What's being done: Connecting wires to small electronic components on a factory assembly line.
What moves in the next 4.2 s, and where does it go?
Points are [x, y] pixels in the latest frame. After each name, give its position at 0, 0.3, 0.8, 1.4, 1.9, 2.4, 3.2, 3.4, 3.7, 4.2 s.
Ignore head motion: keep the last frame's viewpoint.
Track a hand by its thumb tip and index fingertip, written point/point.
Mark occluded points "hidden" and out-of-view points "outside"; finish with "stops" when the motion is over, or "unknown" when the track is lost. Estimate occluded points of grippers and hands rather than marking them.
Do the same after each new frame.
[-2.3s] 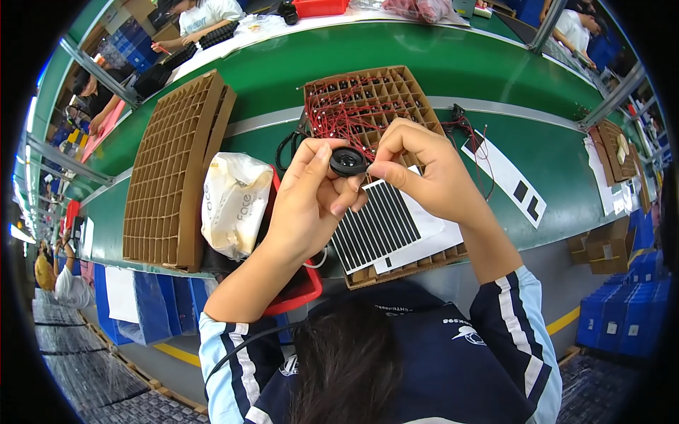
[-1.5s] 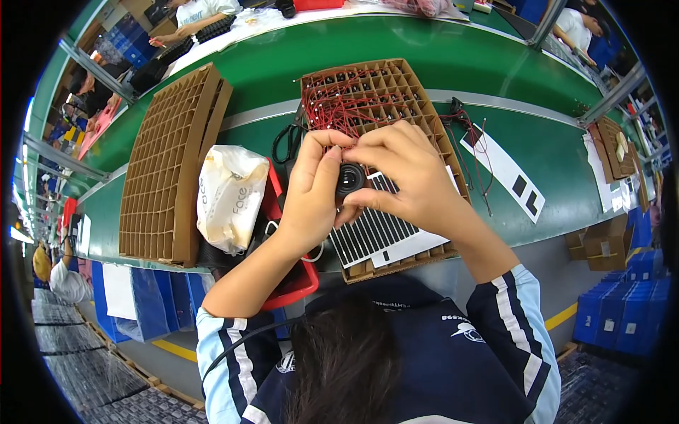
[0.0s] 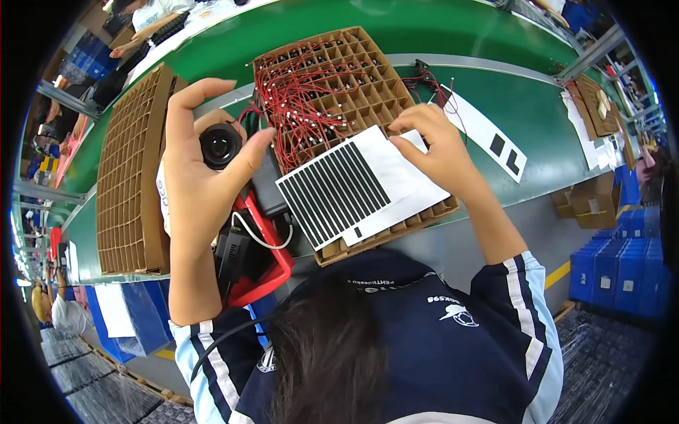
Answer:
small round black speaker with red wires: [220, 145] [229, 139] [216, 123] [256, 124] [283, 128] [300, 132] [295, 132] [301, 129] [304, 128] [310, 137]
left hand: [270, 131]/[229, 88] [257, 126]/[236, 125] [218, 107]/[228, 89] [250, 116]/[266, 96] [271, 116]/[289, 103] [285, 125]/[299, 111] [284, 129]/[295, 112] [279, 121]/[296, 104] [274, 122]/[297, 95] [279, 128]/[300, 109]
right hand: [396, 142]/[399, 129] [418, 154]/[417, 144] [520, 163]/[521, 159] [515, 172]/[518, 168] [516, 168]/[521, 169] [520, 170]/[521, 170] [522, 168]/[523, 170] [515, 149]/[518, 145] [399, 97]/[392, 86] [334, 129]/[328, 129]

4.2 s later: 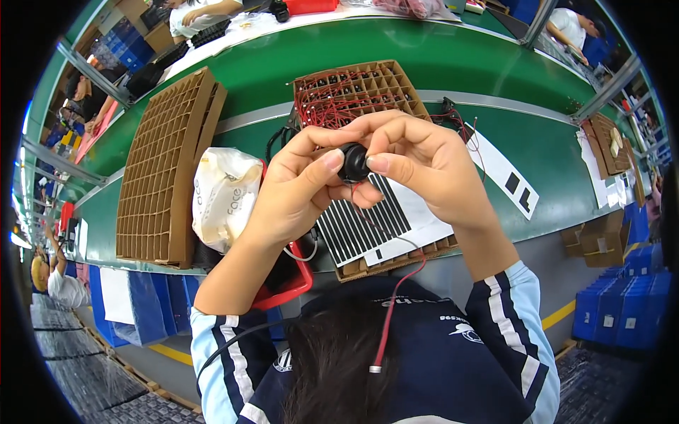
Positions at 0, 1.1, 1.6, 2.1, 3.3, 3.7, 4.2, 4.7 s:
small round black speaker with red wires: [352, 162] [450, 105] [455, 100] stops
small round black speaker with red wires: hidden hidden [392, 109] [369, 113] hidden hidden hidden [363, 161]
left hand: [331, 152]/[349, 137] [370, 143]/[370, 132] [383, 97]/[376, 98] [333, 107]/[320, 116] [366, 213]/[360, 204] [369, 218]/[360, 209] [373, 209]/[362, 192] [363, 164]/[370, 154]
right hand: [380, 160]/[374, 158] [481, 137]/[476, 145] [486, 181]/[494, 160] [480, 179]/[485, 156] [382, 183]/[383, 174] [388, 184]/[385, 168] [462, 152]/[460, 152] [426, 163]/[409, 130]

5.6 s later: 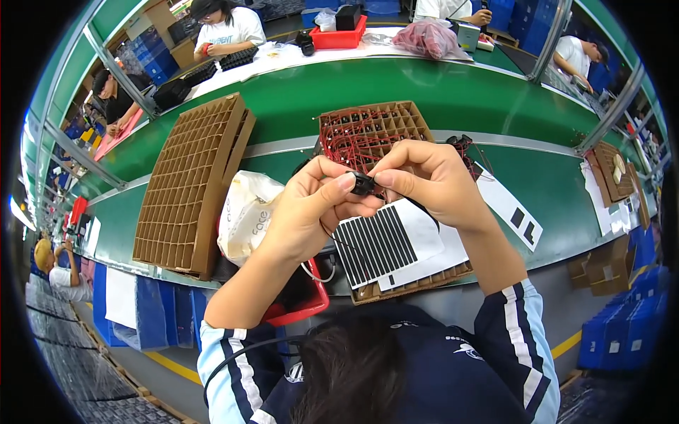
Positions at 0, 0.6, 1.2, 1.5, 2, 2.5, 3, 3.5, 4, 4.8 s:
small round black speaker with red wires: [362, 184] [361, 170] [351, 180] [355, 182] [347, 180] [347, 178] [351, 183] [352, 195] stops
left hand: [343, 176]/[344, 173] [349, 179]/[336, 148] [355, 181]/[349, 171] [343, 173]/[345, 169] [325, 170]/[344, 168] [331, 170]/[339, 168] [333, 171]/[352, 175] [351, 189]/[350, 191] [356, 194]/[340, 185] [353, 191]/[344, 186]
right hand: [383, 177]/[375, 175] [375, 175]/[379, 171] [365, 189]/[369, 176] [363, 184]/[370, 176] [369, 182]/[375, 186] [372, 189]/[378, 194] [367, 185]/[372, 188] [366, 200]/[380, 201] [364, 202]/[371, 201] [363, 196]/[373, 195]

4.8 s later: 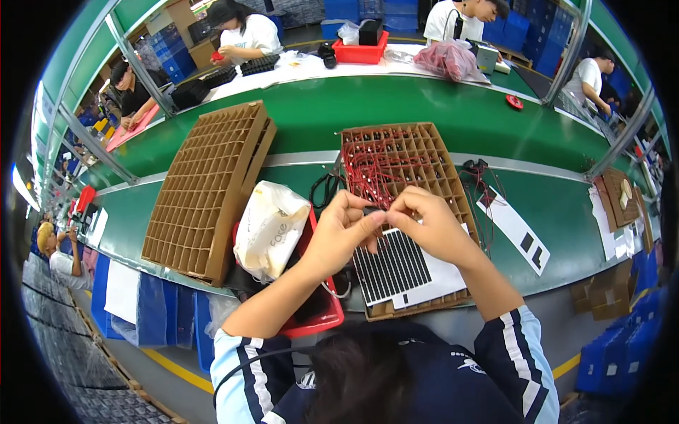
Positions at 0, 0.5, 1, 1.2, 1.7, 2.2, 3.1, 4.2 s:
small round black speaker with red wires: [372, 213] [372, 211] [377, 212] [380, 215] [390, 230] [383, 219] [389, 238] [388, 245]
left hand: [379, 213]/[369, 207] [378, 212]/[379, 204] [377, 218]/[372, 206] [375, 215]/[376, 203] [378, 230]/[383, 216] [372, 221]/[374, 204] [371, 232]/[381, 198] [363, 210]/[381, 197]
right hand: [389, 218]/[397, 218] [387, 217]/[396, 218] [388, 222]/[400, 224] [392, 221]/[403, 221] [398, 243]/[415, 232] [404, 234]/[410, 225] [398, 263]/[390, 211] [380, 265]/[393, 195]

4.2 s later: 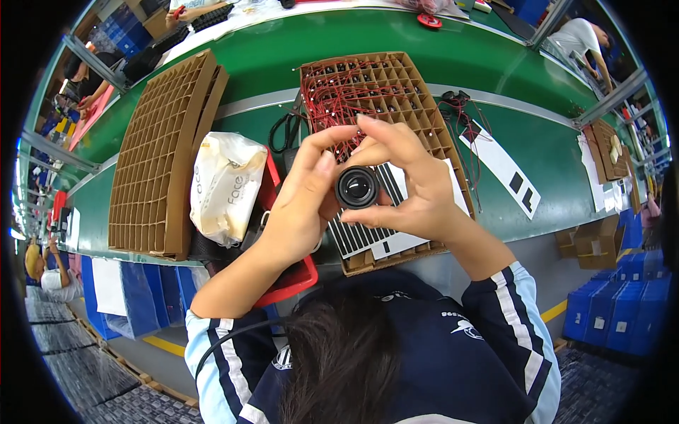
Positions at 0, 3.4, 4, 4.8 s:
small round black speaker with red wires: [358, 188] [36, 259] [362, 181] [337, 143]
left hand: [321, 145]/[346, 128] [61, 182]/[105, 106] [368, 175]/[375, 166] [320, 133]/[339, 119]
right hand: [350, 215]/[358, 121] [529, 212]/[529, 210] stops

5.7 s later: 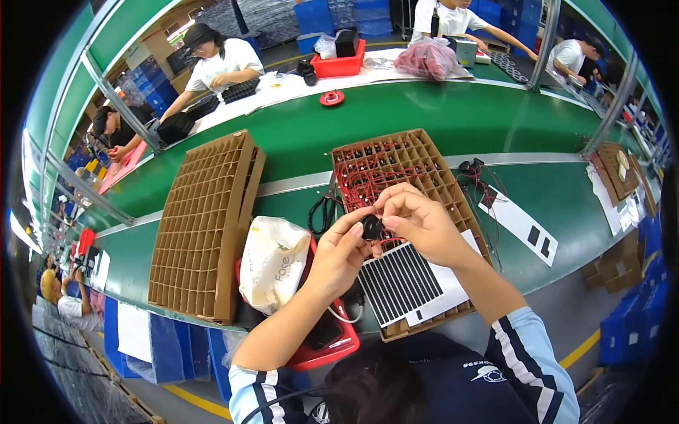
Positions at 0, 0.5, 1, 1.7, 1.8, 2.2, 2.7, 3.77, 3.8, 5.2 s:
small round black speaker with red wires: [370, 227] [367, 228] [366, 227] [427, 284] [485, 290] [490, 159] [482, 164] [482, 164] [482, 164] hidden
left hand: [358, 226]/[371, 209] [354, 224]/[370, 210] [352, 224]/[368, 209] [406, 279]/[390, 283] [413, 294]/[397, 295] [400, 212]/[406, 203] [386, 218]/[391, 200] [383, 215]/[389, 201] [385, 216]/[390, 201] [402, 289]/[400, 269]
right hand: [390, 220]/[389, 220] [382, 225]/[382, 225] [379, 224]/[379, 225] [483, 257]/[483, 267] [505, 257]/[505, 266] [498, 194]/[493, 194] [510, 224]/[511, 219] [421, 255]/[420, 239] [422, 255]/[420, 240] [461, 228]/[459, 242]

